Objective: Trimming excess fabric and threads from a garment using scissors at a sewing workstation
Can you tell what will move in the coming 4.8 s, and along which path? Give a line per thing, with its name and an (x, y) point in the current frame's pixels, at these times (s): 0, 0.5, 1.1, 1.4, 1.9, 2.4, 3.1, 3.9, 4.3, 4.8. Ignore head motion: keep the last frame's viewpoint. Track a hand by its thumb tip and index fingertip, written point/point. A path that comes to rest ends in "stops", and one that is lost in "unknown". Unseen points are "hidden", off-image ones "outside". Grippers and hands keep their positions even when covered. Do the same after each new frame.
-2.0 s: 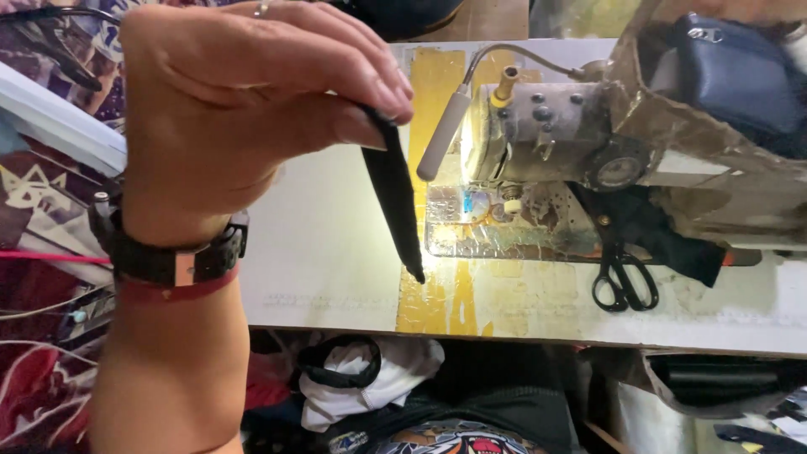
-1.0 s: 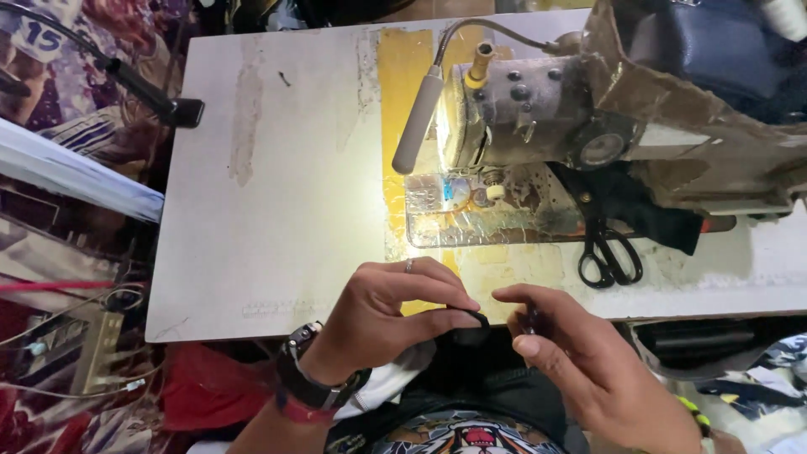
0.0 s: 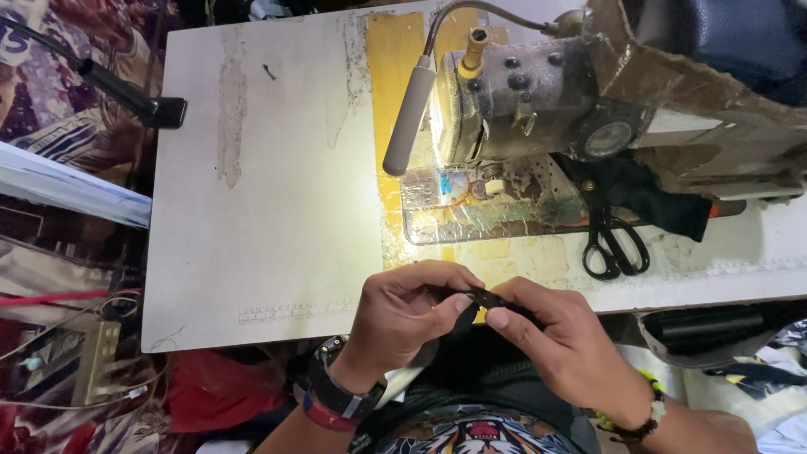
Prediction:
dark green fabric band: (463, 323) (464, 323) (468, 322) (416, 277) (368, 258) (362, 248) (451, 308) (492, 302) (478, 316) (411, 300)
small blue thread snips: (502, 304) (503, 302) (501, 300) (582, 266) (672, 228) stops
left hand: (467, 301)/(472, 287) (466, 300)/(470, 290) (470, 299)/(475, 291) (375, 225)/(364, 203) (400, 282)/(402, 275) (390, 273)/(388, 265) (425, 318)/(425, 302) (488, 299)/(476, 295) (468, 301)/(464, 293) (411, 291)/(406, 273)
right hand: (492, 311)/(496, 326) (489, 305)/(507, 331) (492, 301)/(506, 328) (573, 252)/(573, 279) unknown

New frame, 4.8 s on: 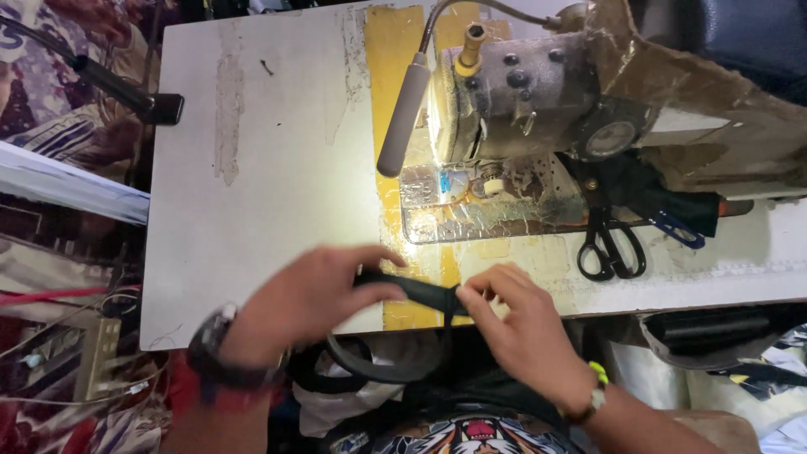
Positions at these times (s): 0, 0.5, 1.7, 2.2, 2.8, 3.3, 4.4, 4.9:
dark green fabric band: (410, 303) (366, 210) (358, 182) (356, 181) (355, 183) (357, 182) (349, 183) (354, 174)
left hand: (409, 294)/(405, 275) (448, 245)/(431, 221) (433, 223)/(441, 214) (438, 208)/(442, 197) (438, 208)/(438, 198) (437, 209)/(442, 201) (434, 198)/(436, 196) (434, 189)/(433, 187)
right hand: (464, 289)/(469, 302) (464, 270)/(455, 260) (451, 258)/(446, 226) (453, 255)/(448, 210) (448, 255)/(451, 207) (548, 230)/(562, 197) (684, 232)/(732, 193) unknown

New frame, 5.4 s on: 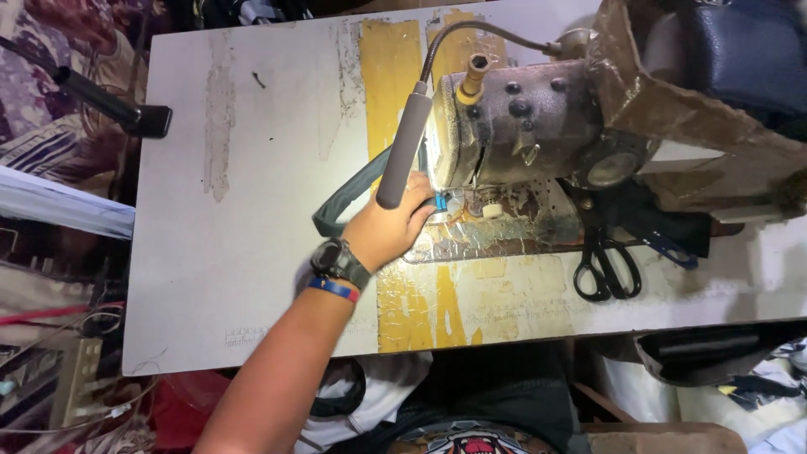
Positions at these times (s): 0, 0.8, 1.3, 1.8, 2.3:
dark green fabric band: (349, 193) (436, 269) (438, 263) (436, 276) (435, 276)
left hand: (432, 207)/(431, 196) (440, 225)/(431, 205) (451, 240)/(431, 202) (451, 245)/(432, 210) (449, 245)/(427, 220)
right hand: (738, 272)/(716, 250) (437, 330)/(432, 297) (438, 331)/(432, 300) (592, 253)/(593, 239) (687, 248)/(727, 214)

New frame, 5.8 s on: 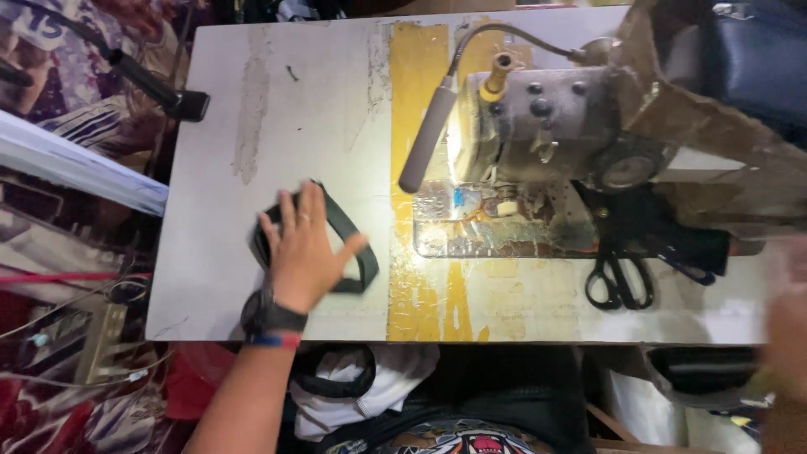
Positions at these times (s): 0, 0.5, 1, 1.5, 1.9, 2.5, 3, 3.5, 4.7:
dark green fabric band: (338, 233) (280, 248) (317, 273) (318, 275) (327, 289) (383, 251) (394, 252) (394, 255) (387, 260)
large black scissors: (608, 248) (593, 251) (489, 334) (343, 334) (371, 336) (473, 341) (483, 331) (480, 325) (482, 351)
left hand: (364, 234)/(315, 185) (340, 259)/(320, 226) (320, 247)/(320, 250) (327, 254)/(328, 269) (301, 254)/(316, 263) (369, 239)/(375, 231) (380, 243)/(396, 223) (380, 244)/(394, 224) (384, 239)/(389, 230)

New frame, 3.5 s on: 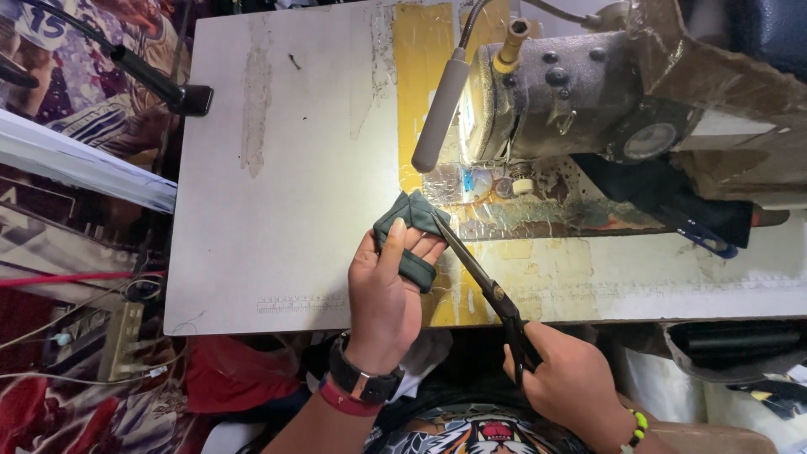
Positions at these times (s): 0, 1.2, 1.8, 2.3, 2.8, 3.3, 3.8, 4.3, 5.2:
dark green fabric band: (410, 236) (402, 243) (418, 256) (426, 262) (420, 262) (425, 265) (428, 266) (499, 313) (444, 267)
large black scissors: (501, 303) (508, 323) (504, 332) (507, 324) (507, 334) (508, 326) (508, 328) (618, 272) (493, 328)
left hand: (396, 225)/(408, 205) (398, 222)/(403, 212) (423, 233)/(430, 226) (431, 242)/(440, 236) (428, 240)/(436, 232) (434, 249)/(442, 240) (436, 246)/(442, 240) (490, 294)/(486, 287) (439, 243)/(435, 259)
right hand: (510, 351)/(537, 362) (517, 385)/(544, 388) (528, 387)/(555, 387) (526, 384)/(554, 383) (543, 389)/(542, 372) (547, 377)/(530, 349) (528, 384)/(561, 383) (522, 341)/(552, 332) (481, 380)/(503, 390)

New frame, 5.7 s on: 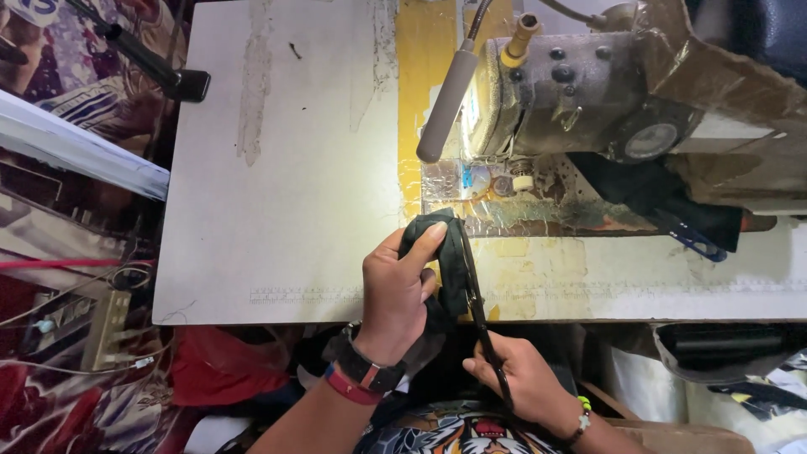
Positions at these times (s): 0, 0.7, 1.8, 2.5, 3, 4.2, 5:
dark green fabric band: (446, 261) (430, 262) (427, 265) (369, 193) hidden hidden hidden
large black scissors: (479, 315) (487, 320) (484, 320) (618, 252) (586, 233) stops
white garment with black trim: (315, 370) (315, 370) (315, 370) (315, 370) (368, 366) (279, 196) (301, 195)
left hand: (441, 230)/(439, 245) (432, 227)/(435, 234) (444, 244)/(407, 263) (346, 180)/(345, 167) (380, 397)/(357, 363) (309, 282)/(286, 287) (327, 181)/(319, 174)
right hand: (463, 357)/(489, 371) (474, 370)/(500, 382) (480, 371)/(506, 388) (599, 288)/(645, 296) (442, 392)/(471, 398) (428, 278)/(426, 271) (385, 233)/(397, 229)

